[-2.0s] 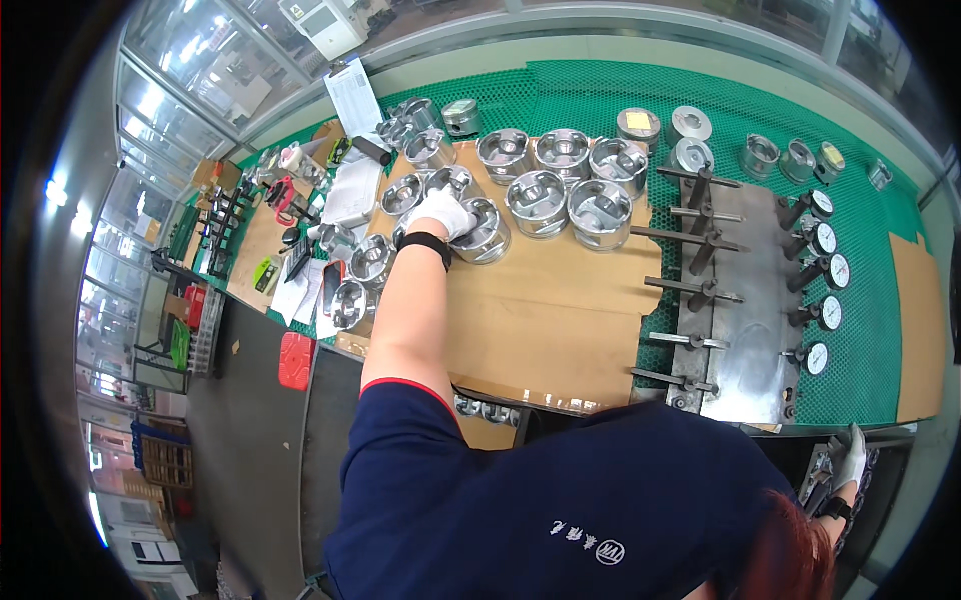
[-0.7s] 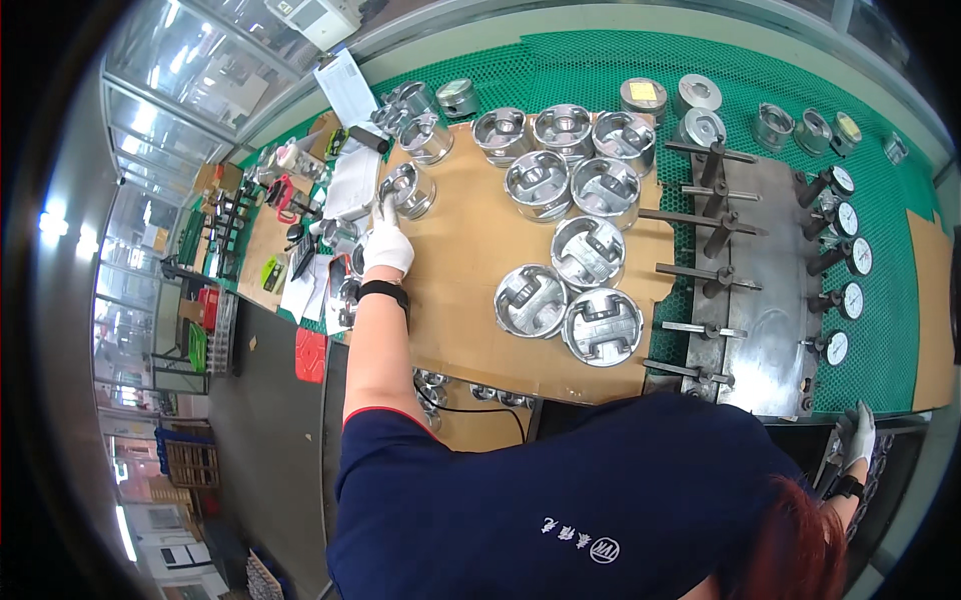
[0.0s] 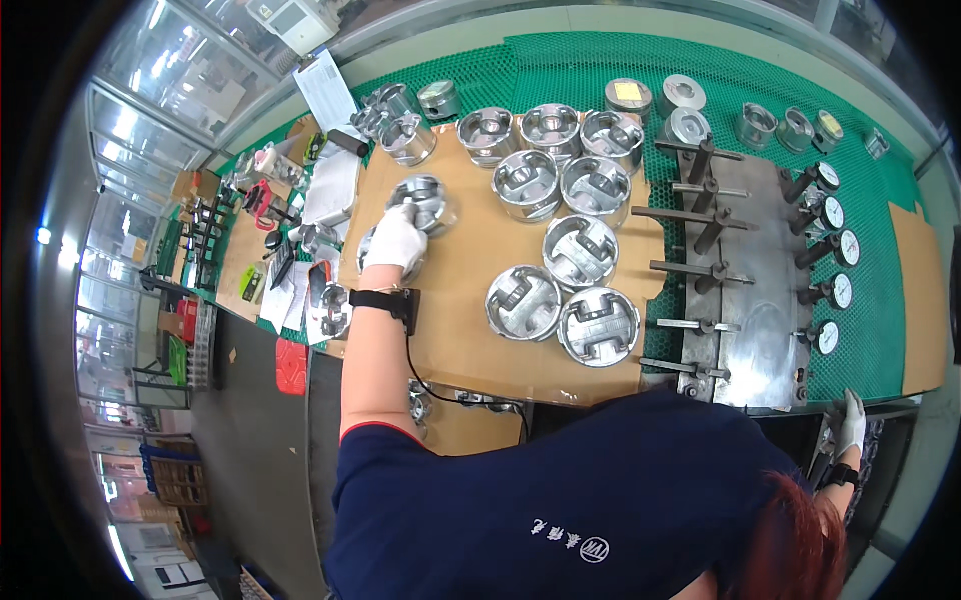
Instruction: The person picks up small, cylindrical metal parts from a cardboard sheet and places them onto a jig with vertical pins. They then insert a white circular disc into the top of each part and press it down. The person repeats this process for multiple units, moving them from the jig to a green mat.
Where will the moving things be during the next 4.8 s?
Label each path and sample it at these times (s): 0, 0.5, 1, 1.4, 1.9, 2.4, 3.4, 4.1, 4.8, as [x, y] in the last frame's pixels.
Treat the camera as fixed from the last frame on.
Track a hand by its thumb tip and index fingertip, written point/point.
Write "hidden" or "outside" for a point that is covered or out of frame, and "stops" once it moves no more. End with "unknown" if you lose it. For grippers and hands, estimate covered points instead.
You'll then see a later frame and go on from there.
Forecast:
aluminium piston: [332, 310] [332, 310] [374, 326] [546, 410] [804, 383] [783, 344] [782, 325] [876, 362] [802, 241]
aluminium piston: [422, 206] [507, 238] stops
aluminium piston: [384, 252] [454, 283] stops
left hand: [418, 224]/[419, 212] [414, 262]/[397, 230] [380, 302]/[363, 308] [514, 399]/[512, 379] [729, 420]/[737, 370] [762, 376]/[783, 314] [765, 360]/[785, 294] [789, 369]/[800, 312] [599, 347]/[586, 341]
right hand: [852, 392]/[849, 389] [864, 379]/[862, 374] [878, 353]/[875, 337] [825, 375]/[820, 340] [777, 405]/[812, 318] [772, 403]/[782, 346] [768, 394]/[777, 342] [876, 354]/[869, 319] [804, 249]/[794, 258]

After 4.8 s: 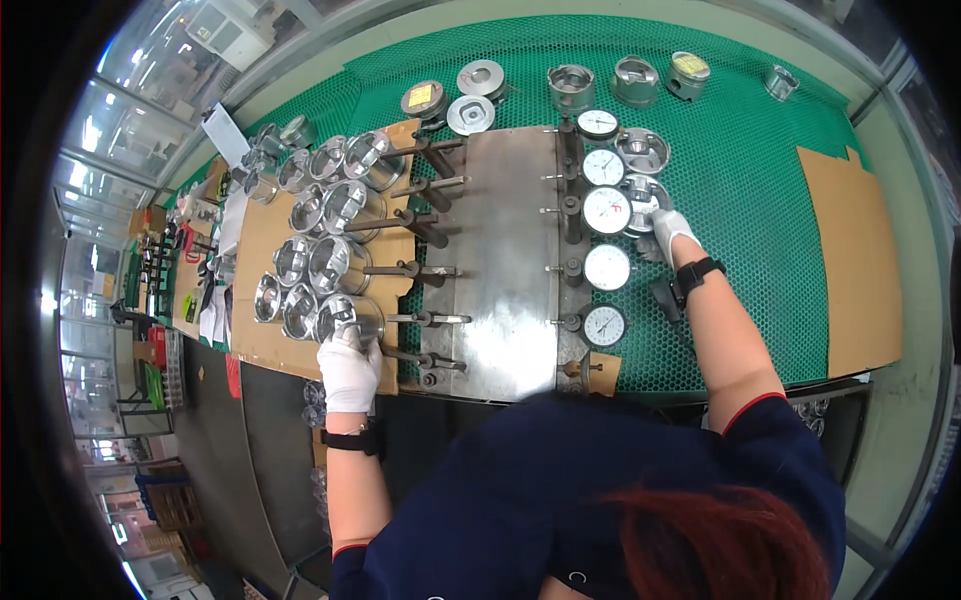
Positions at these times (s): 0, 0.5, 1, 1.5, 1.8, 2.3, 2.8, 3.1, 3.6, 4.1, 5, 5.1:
aluminium piston: [348, 321] [344, 390] [469, 370] [503, 340] [513, 317] [513, 314] [513, 313] [513, 313] [574, 381] [720, 216] [690, 162] [690, 162]
aluminium piston: [302, 312] [302, 312] [302, 312] [302, 312] [302, 312] [302, 312] [302, 312] [302, 312] [302, 312] [310, 314] [340, 355] [342, 357]
left hand: [371, 341]/[358, 336] [331, 361]/[337, 364] [431, 376]/[442, 350] [498, 372]/[483, 306] [508, 355]/[490, 284] [510, 350]/[491, 279] [513, 351]/[489, 278] [513, 349]/[488, 277] [481, 392]/[504, 338] [326, 330]/[302, 311] [326, 329]/[333, 336] [322, 331]/[337, 337]
right hand: [649, 214]/[640, 225] [675, 230]/[691, 215] [490, 418]/[485, 307] [531, 392]/[551, 326] [531, 388]/[561, 328] [531, 387]/[563, 327] [531, 387]/[562, 328] [530, 385]/[564, 325] [606, 374]/[602, 305] [731, 220]/[723, 230] [738, 280]/[726, 260] [727, 287]/[714, 263]

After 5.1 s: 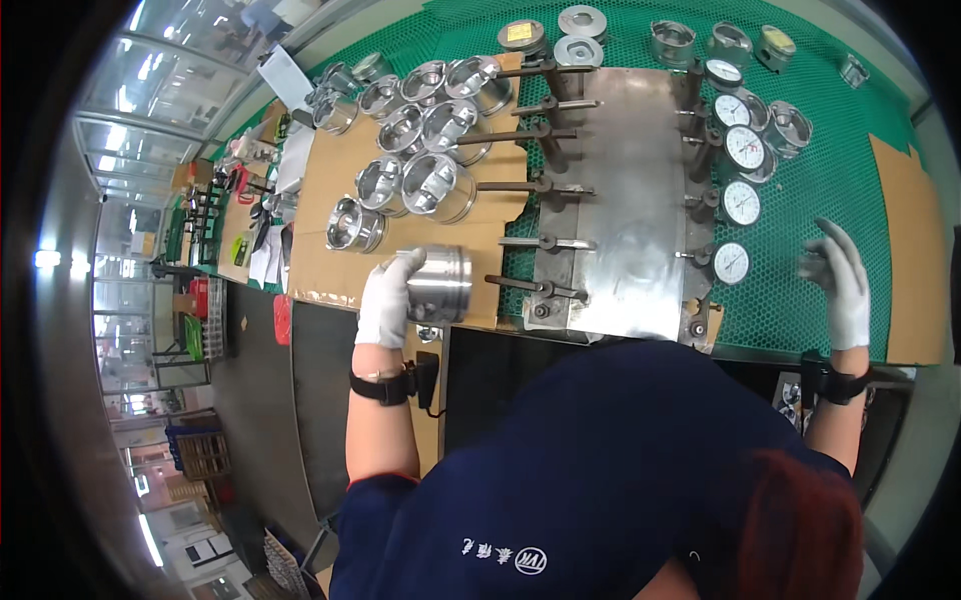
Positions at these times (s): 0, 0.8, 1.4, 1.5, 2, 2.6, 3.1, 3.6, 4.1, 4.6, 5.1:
aluminium piston: [435, 283] [637, 272] [645, 241] [646, 240] [644, 237] [839, 247] [824, 164] [823, 148] stops
aluminium piston: [437, 186] [437, 186] [437, 186] [437, 186] [437, 186] [437, 186] [429, 193] [418, 275] [619, 286] [633, 265] [645, 241]
left hand: [418, 252]/[431, 262] [623, 309]/[629, 230] [633, 280]/[633, 200] [634, 279]/[633, 198] [637, 280]/[631, 198] [487, 196]/[467, 156] [451, 215]/[433, 203] [397, 243]/[404, 255] [563, 307]/[575, 286] [626, 304]/[627, 229] [632, 279]/[640, 202]
right hand: [834, 243]/[820, 220] [648, 320]/[668, 238] [654, 324]/[676, 268] [654, 322]/[676, 266] [650, 323]/[677, 267] [855, 266]/[834, 255] [830, 168]/[818, 173] [851, 211]/[841, 199] [620, 346]/[655, 224] [649, 321]/[680, 248] [648, 321]/[677, 267]

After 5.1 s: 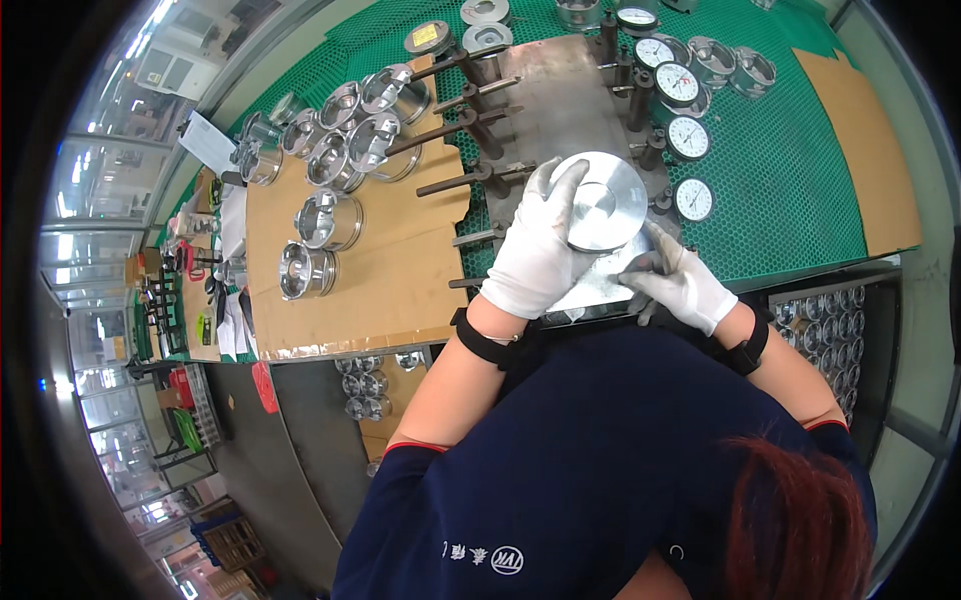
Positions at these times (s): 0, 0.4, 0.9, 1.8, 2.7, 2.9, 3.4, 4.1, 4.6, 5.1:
aluminium piston: [601, 202] [599, 200] [612, 228] [797, 129] [787, 77] stops
aluminium piston: [329, 220] [329, 220] [329, 220] [346, 240] [560, 242] [603, 247] [601, 229] [601, 201] [602, 198] [776, 210]
left hand: [598, 244]/[586, 163] [602, 242]/[580, 159] [605, 242]/[574, 174] [358, 247]/[340, 254] [495, 245]/[522, 228] [554, 267]/[558, 256] [599, 269]/[584, 189] [604, 246]/[579, 160] [601, 241]/[577, 162] [555, 214]/[535, 138]
right hand: [626, 281]/[638, 221] [626, 281]/[641, 222] [632, 284]/[646, 198] [804, 132]/[790, 135] [696, 263]/[654, 171] [627, 308]/[625, 171] [634, 281]/[635, 204] [632, 280]/[638, 223] [631, 280]/[640, 223] [788, 189]/[751, 165]

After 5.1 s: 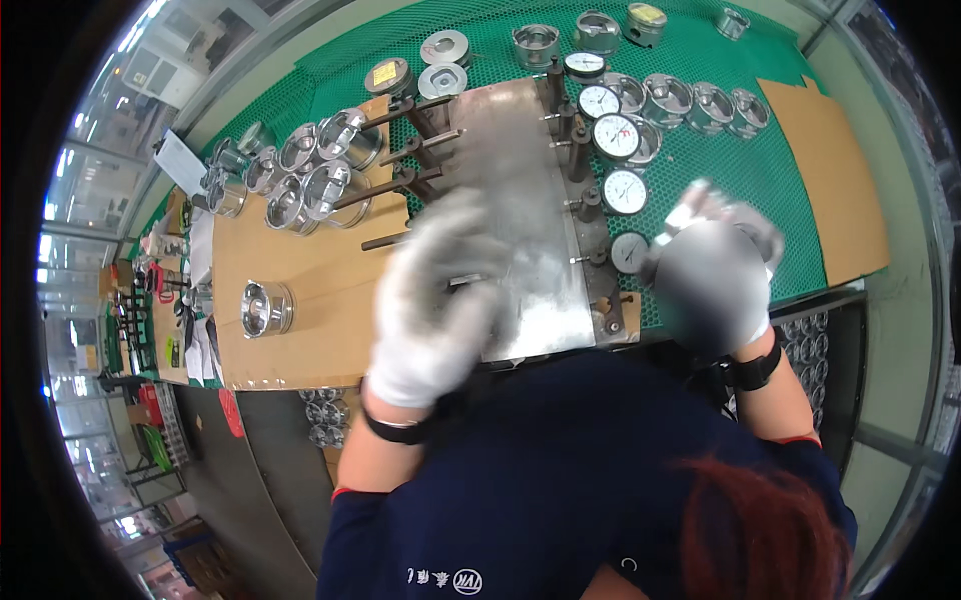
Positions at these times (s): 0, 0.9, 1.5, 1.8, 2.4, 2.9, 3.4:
aluminium piston: [713, 262] [685, 142] stops
aluminium piston: [266, 307] [280, 324] [457, 315] [534, 293] [537, 266] [535, 255] [534, 266]
left hand: [473, 287]/[455, 212] [285, 303]/[268, 317] [410, 349]/[434, 317] [477, 359]/[463, 305] [539, 310]/[510, 239] [536, 298]/[506, 225] [523, 295]/[506, 237]
right hand: [728, 240]/[692, 215] [715, 165]/[722, 164] [524, 374]/[518, 251] [532, 341]/[524, 242] [567, 338]/[577, 277] [563, 333]/[577, 270] [566, 341]/[581, 266]

